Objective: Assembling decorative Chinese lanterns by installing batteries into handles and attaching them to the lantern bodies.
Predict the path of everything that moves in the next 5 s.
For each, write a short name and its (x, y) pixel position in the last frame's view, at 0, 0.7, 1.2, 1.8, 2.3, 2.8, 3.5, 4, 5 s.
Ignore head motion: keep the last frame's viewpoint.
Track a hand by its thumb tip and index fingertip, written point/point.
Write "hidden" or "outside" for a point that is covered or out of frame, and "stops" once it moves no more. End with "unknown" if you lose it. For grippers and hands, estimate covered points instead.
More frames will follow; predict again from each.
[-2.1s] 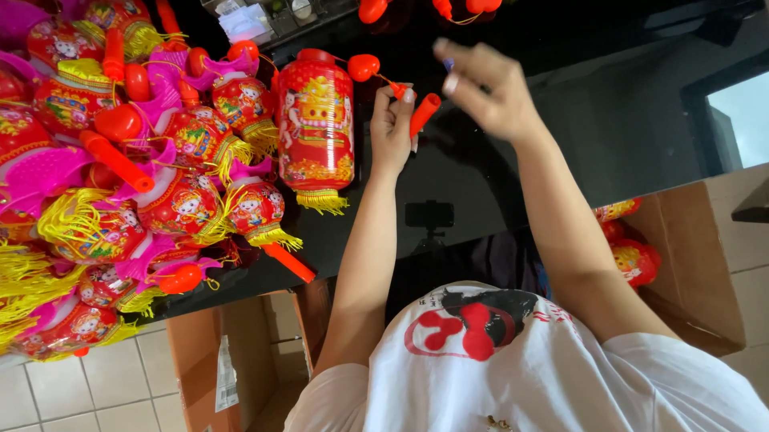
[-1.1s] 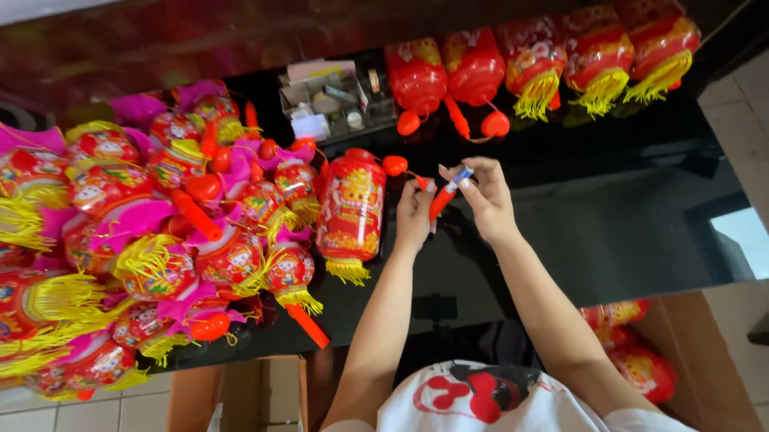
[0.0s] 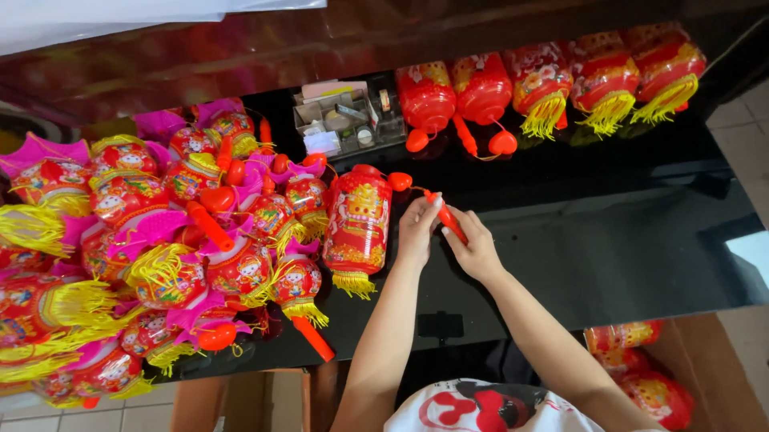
red plastic handle tube: (452, 223) (459, 223) (458, 220) (452, 217) (459, 231) (460, 233) (454, 238) (462, 239) (462, 236)
left hand: (440, 199)/(439, 198) (445, 205)/(440, 191) (444, 206)/(436, 185) (444, 207)/(440, 188) (443, 208)/(441, 192) (442, 212)/(441, 195) (447, 217)/(440, 200) (448, 214)/(454, 200) (450, 212)/(458, 201)
right hand: (443, 230)/(444, 208) (451, 224)/(456, 214) (455, 224)/(464, 208) (456, 218)/(450, 211) (458, 223)/(448, 220) (455, 232)/(454, 221) (450, 229)/(442, 225) (461, 222)/(448, 229) (462, 219)/(449, 229)

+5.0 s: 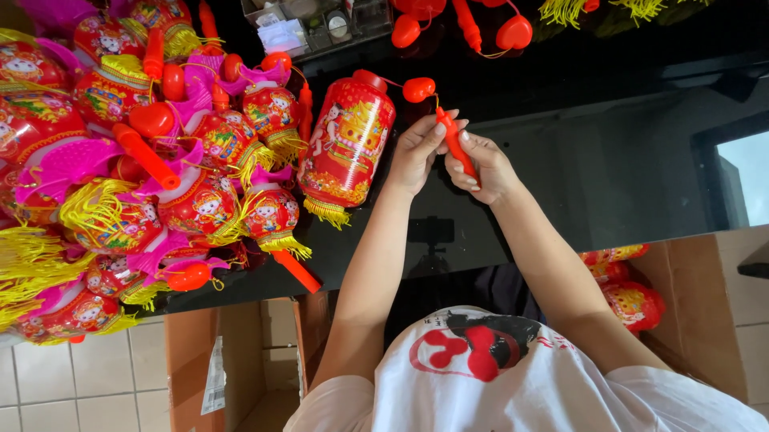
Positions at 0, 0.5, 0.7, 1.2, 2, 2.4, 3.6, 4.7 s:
red cylindrical lantern with yellow tassel: (347, 142) (347, 142) (347, 142) (347, 142) (347, 142) (376, 145) (436, 138) (444, 135)
red plastic handle tube: (460, 154) (458, 155) (458, 157) (457, 156) (472, 137) (475, 148) (525, 172) (520, 160)
left hand: (446, 124)/(457, 110) (443, 126)/(456, 112) (443, 128)/(454, 112) (440, 127)/(453, 113) (468, 159)/(454, 128) (402, 180)/(329, 123) (389, 172)/(427, 138) (399, 171)/(424, 133)
right hand: (461, 132)/(444, 145) (458, 135)/(442, 147) (458, 135)/(442, 148) (459, 136)/(442, 148) (477, 112)/(451, 117) (478, 128)/(455, 123) (539, 134)/(509, 150) (542, 133)/(498, 128)

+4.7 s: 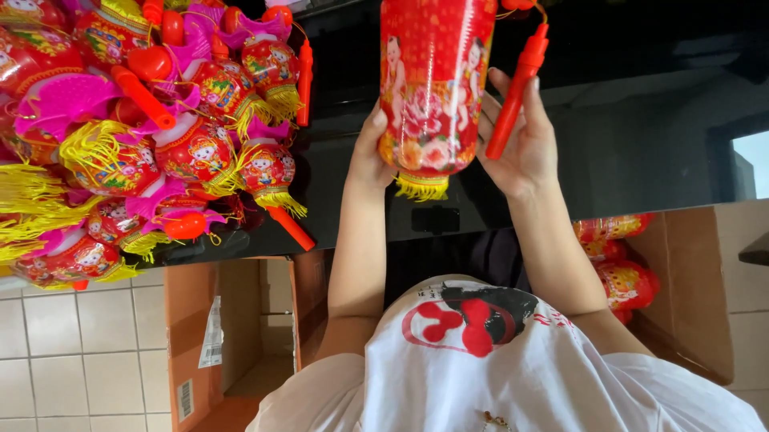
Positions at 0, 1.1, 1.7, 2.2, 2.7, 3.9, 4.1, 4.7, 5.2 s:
red cylindrical lantern with yellow tassel: (434, 82) (413, 106) (425, 173) (383, 123) (391, 108) (328, 85) stops
red plastic handle tube: (509, 110) (490, 139) (495, 150) (508, 156) (484, 136) (472, 122) (470, 120) (458, 105) (462, 106)
left hand: (387, 115)/(415, 82) (442, 140)/(380, 50) (389, 143)/(375, 99) (359, 118)/(384, 104) (349, 135)/(392, 113) (463, 96)/(475, 73) (452, 91)/(459, 69) (433, 91)/(438, 74) (433, 91)/(439, 75)
right hand: (531, 81)/(489, 78) (465, 140)/(480, 117) (492, 219)/(483, 202) (528, 153)/(495, 132) (503, 107)/(470, 88) (471, 106)/(466, 117) (476, 109)/(461, 115) (485, 112)/(472, 128) (491, 113)/(481, 125)

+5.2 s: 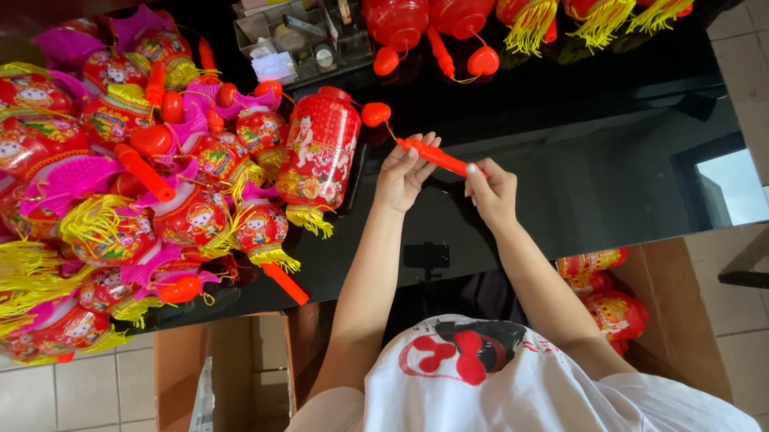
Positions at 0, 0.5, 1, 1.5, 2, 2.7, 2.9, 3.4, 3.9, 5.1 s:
red plastic handle tube: (445, 161) (451, 165) (452, 165) (444, 169) (433, 171) (422, 170) (418, 139) (420, 178) (428, 167) (448, 167)
blue and white AA battery: hidden hidden hidden hidden (417, 145) (393, 170) (387, 177) (365, 173) (389, 164) (452, 110)
blue and white AA battery: hidden hidden hidden hidden hidden hidden (414, 186) (410, 172) hidden (440, 135)
left hand: (417, 149)/(421, 134) (412, 147)/(416, 133) (413, 150)/(417, 135) (406, 150)/(414, 136) (403, 138)/(420, 134) (415, 143)/(431, 139) (416, 148)/(434, 141) (400, 144)/(414, 140) stops
right hand: (471, 166)/(464, 177) (454, 181)/(462, 160) (455, 175)/(461, 162) (447, 181)/(455, 169) (439, 189)/(439, 188) (413, 177)/(420, 165) (407, 122)/(416, 121) (402, 184)/(408, 145) (419, 170)/(421, 147) (438, 174)/(446, 162)

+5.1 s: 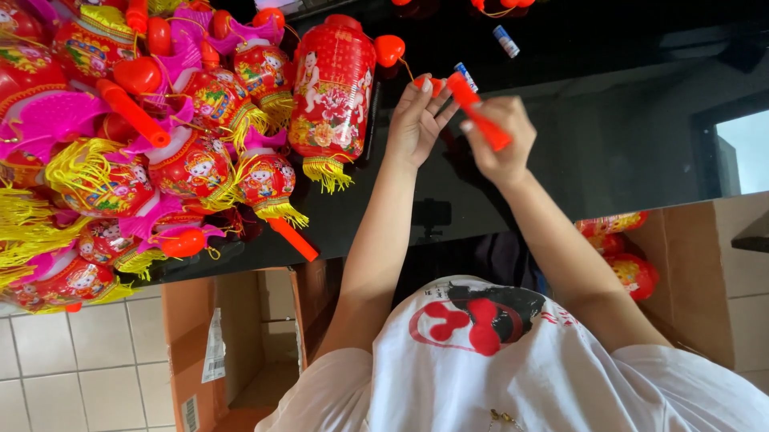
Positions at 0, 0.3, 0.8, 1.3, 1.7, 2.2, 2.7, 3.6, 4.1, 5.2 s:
red cylindrical lantern with yellow tassel: (332, 90) (332, 90) (332, 90) (332, 90) (332, 90) (332, 90) (332, 90) (332, 90) (343, 81) (682, 268)
red plastic handle tube: (478, 113) (465, 123) (468, 124) (466, 118) (464, 113) (464, 114) (463, 109) (467, 109) (472, 105) (723, 298)
left hand: (428, 87)/(428, 80) (427, 87)/(431, 73) (432, 91)/(440, 72) (434, 90)/(442, 66) (431, 89)/(438, 65) (432, 91)/(440, 68) (434, 91)/(441, 66) (446, 95)/(454, 73) (394, 121)/(343, 70) (685, 276)/(695, 224)
right hand: (466, 121)/(476, 108) (458, 121)/(461, 119) (463, 126)/(470, 111) (470, 120)/(476, 123) (466, 119)/(470, 115) (457, 123)/(474, 112) (470, 115)/(470, 109) (472, 119)/(470, 120) (483, 109)/(474, 121) (720, 306)/(699, 277)

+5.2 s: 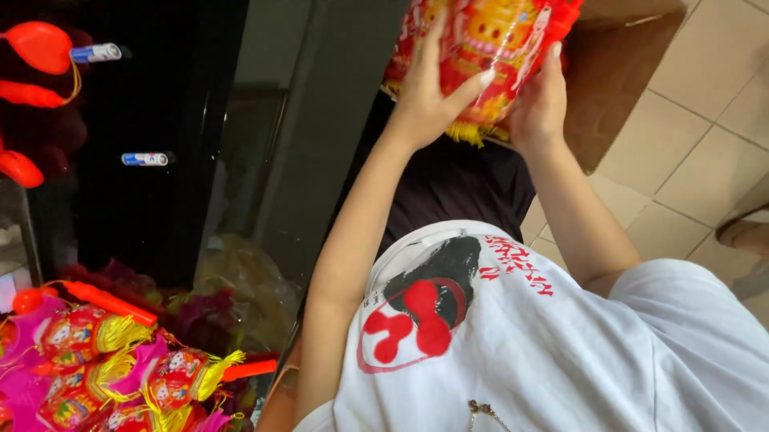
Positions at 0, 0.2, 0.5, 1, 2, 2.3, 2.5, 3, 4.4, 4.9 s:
red cylindrical lantern with yellow tassel: (490, 54) (481, 42) (475, 40) (473, 51) (477, 58) (455, 94) (458, 79) stops
red plastic handle tube: (558, 26) (521, 43) (502, 78) (497, 76) hidden hidden hidden hidden hidden hidden
left hand: (485, 79)/(443, 13) (472, 74)/(431, 32) (471, 80)/(430, 44) (472, 83)/(439, 24) (473, 107)/(463, 69) (437, 123)/(427, 81) (358, 199)/(345, 156) (172, 346)/(153, 344) unknown
right hand: (557, 48)/(524, 26) (507, 49)/(503, 35) (498, 59)/(494, 55) (483, 83)/(526, 43) (468, 85)/(491, 40) (472, 8)/outside (237, 91)/(225, 81) (124, 247)/(96, 242) (114, 200)/(94, 191) (116, 199)/(96, 189)

